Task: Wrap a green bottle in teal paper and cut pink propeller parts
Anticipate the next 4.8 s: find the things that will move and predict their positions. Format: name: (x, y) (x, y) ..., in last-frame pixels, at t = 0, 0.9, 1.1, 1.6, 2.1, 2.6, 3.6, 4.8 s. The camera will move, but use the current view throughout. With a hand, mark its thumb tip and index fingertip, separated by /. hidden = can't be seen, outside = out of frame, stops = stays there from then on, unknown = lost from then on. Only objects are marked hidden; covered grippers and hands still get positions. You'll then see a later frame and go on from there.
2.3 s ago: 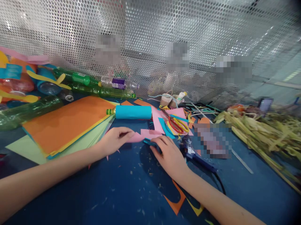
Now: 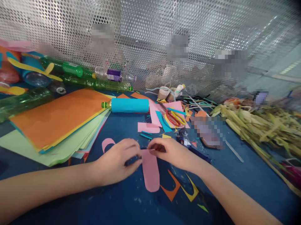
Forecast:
dark blue hot glue gun: (189, 144) (190, 142) (207, 138) (168, 150) (165, 149) (166, 149) (171, 149) (191, 141)
left hand: (141, 160)/(142, 159) (147, 185)/(156, 164) (148, 188)/(154, 167) (149, 196)/(152, 166) (150, 196)/(152, 166) (149, 195)/(152, 167) (150, 194)/(152, 167) (147, 186)/(153, 169)
right hand: (152, 152)/(147, 153) (200, 153)/(193, 142) (198, 145)/(193, 143) (164, 154)/(170, 169) (162, 156)/(167, 169) (161, 155)/(166, 168) (168, 154)/(175, 169) (187, 148)/(189, 143)

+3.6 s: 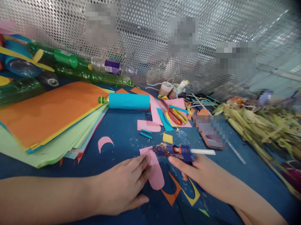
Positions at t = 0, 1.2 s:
dark blue hot glue gun: (176, 153) (195, 143)
left hand: (149, 201)/(152, 169) (146, 192)/(153, 172)
right hand: (171, 158)/(178, 174) (190, 150)/(192, 144)

